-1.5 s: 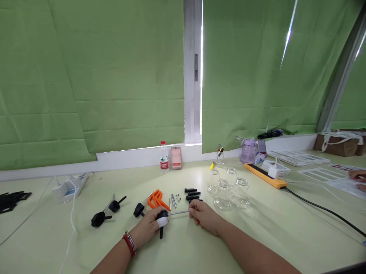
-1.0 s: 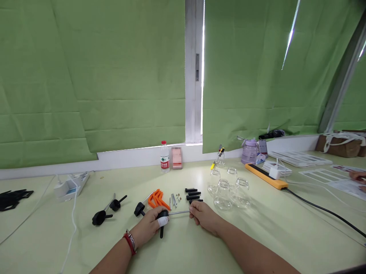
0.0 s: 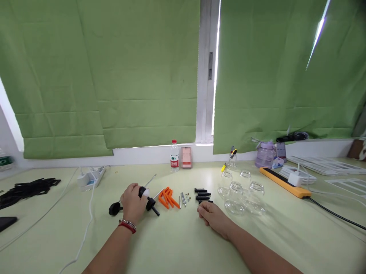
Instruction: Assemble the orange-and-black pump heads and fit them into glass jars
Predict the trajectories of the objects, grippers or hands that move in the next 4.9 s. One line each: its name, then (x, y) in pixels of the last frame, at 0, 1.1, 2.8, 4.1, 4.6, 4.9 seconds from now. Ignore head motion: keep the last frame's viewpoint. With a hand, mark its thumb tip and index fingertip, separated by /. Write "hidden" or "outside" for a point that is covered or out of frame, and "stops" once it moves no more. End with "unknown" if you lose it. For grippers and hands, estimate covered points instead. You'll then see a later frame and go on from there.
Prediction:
black round pump head with metal tube: hidden hidden (166, 231) (169, 225) (173, 222) (174, 220)
left hand: (146, 189)/(145, 190) (136, 189)/(138, 189) (169, 225)/(170, 235) (177, 227)/(174, 227) (182, 223)/(183, 221) (182, 220)/(183, 221)

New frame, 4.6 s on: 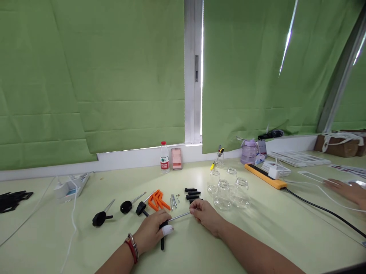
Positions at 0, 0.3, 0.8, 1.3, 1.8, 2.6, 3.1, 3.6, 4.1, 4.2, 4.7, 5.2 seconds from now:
right hand: (191, 211)/(192, 211) (189, 212)/(191, 211) (190, 212)/(192, 214) stops

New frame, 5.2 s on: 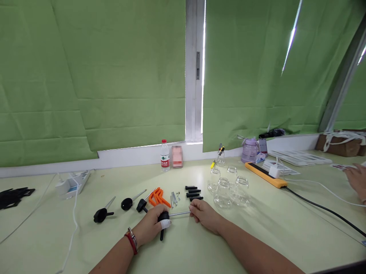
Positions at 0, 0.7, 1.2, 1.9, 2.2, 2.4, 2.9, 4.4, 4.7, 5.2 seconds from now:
black round pump head with metal tube: (164, 218) (163, 217) (163, 218) (163, 218) (156, 209) (117, 195) (115, 206) stops
black round pump head with metal tube: (101, 215) (101, 215) (101, 215) (101, 215) (101, 215) (101, 215) hidden hidden (130, 194) (168, 220)
left hand: (168, 222)/(168, 219) (169, 220)/(167, 219) (169, 220)/(167, 220) (169, 220)/(168, 219) (160, 208)/(160, 206) (125, 192)/(122, 194) (117, 207)/(115, 210) unknown
right hand: (190, 207)/(192, 213) (190, 206)/(192, 212) (189, 206)/(192, 212) (189, 208)/(191, 216) (190, 204)/(191, 214) (189, 205)/(190, 213) (189, 205)/(190, 214) (183, 193)/(178, 191) (189, 203)/(187, 198) (199, 209)/(197, 204)

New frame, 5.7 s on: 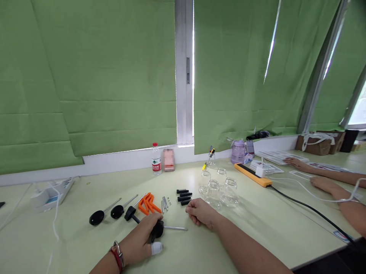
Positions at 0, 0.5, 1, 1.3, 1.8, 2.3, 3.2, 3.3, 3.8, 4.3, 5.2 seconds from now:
left hand: (160, 248)/(164, 219) (161, 236)/(167, 220) (161, 248)/(167, 220) (163, 239)/(168, 227) (161, 224)/(160, 227) (160, 223)/(160, 226) (161, 223)/(161, 225) (161, 223)/(161, 225) (161, 223)/(160, 226) (161, 222)/(157, 228) (160, 220)/(157, 228)

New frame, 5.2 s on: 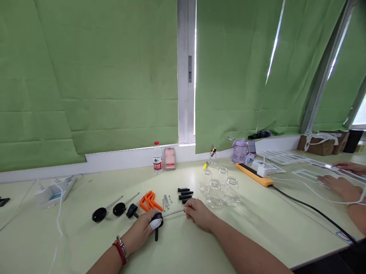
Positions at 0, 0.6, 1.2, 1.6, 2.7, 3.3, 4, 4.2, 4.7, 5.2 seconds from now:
black round pump head with metal tube: (157, 220) (157, 220) (158, 221) (158, 221) (158, 221) (157, 221) (158, 222) (151, 212) (106, 207) (110, 210)
left hand: (162, 218)/(159, 226) (161, 217)/(157, 226) (161, 219)/(159, 225) (162, 219)/(160, 225) (161, 218)/(160, 225) (162, 218)/(160, 225) (162, 222)/(160, 225) (152, 212)/(153, 208) (107, 206)/(107, 209) (111, 208)/(111, 206)
right hand: (185, 209)/(187, 214) (184, 210)/(184, 210) (184, 207)/(187, 218) (183, 206)/(187, 213) (184, 205)/(188, 214) (183, 209)/(186, 211) (182, 209)/(187, 216) (185, 201)/(184, 212) (183, 205)/(183, 214) (183, 205)/(183, 215)

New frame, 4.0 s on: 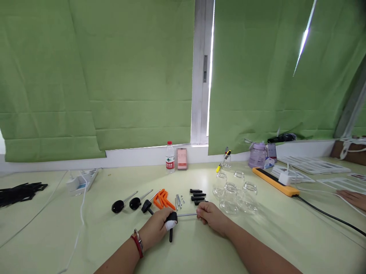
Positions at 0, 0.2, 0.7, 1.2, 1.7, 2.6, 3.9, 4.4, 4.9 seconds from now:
black round pump head with metal tube: (172, 219) (166, 208) (124, 199) (127, 202) stops
black plastic pump nozzle: (200, 202) (200, 202) (200, 202) (200, 202) (200, 202) (200, 202) (200, 202) (202, 202) (193, 220)
left hand: (175, 220)/(174, 222) (166, 209)/(167, 205) (124, 199)/(125, 202) (128, 201)/(127, 199) (136, 193)/(136, 186) (164, 215)/(170, 212) (150, 203)/(147, 207) (149, 203)/(148, 203) (172, 221)/(178, 206)
right hand: (196, 209)/(201, 217) (198, 202)/(198, 213) (197, 205)/(196, 215) (196, 206)/(196, 216) (196, 209)/(197, 217) (196, 217)/(196, 218) (203, 213)/(204, 214) (207, 206)/(202, 201) (197, 221)/(191, 218)

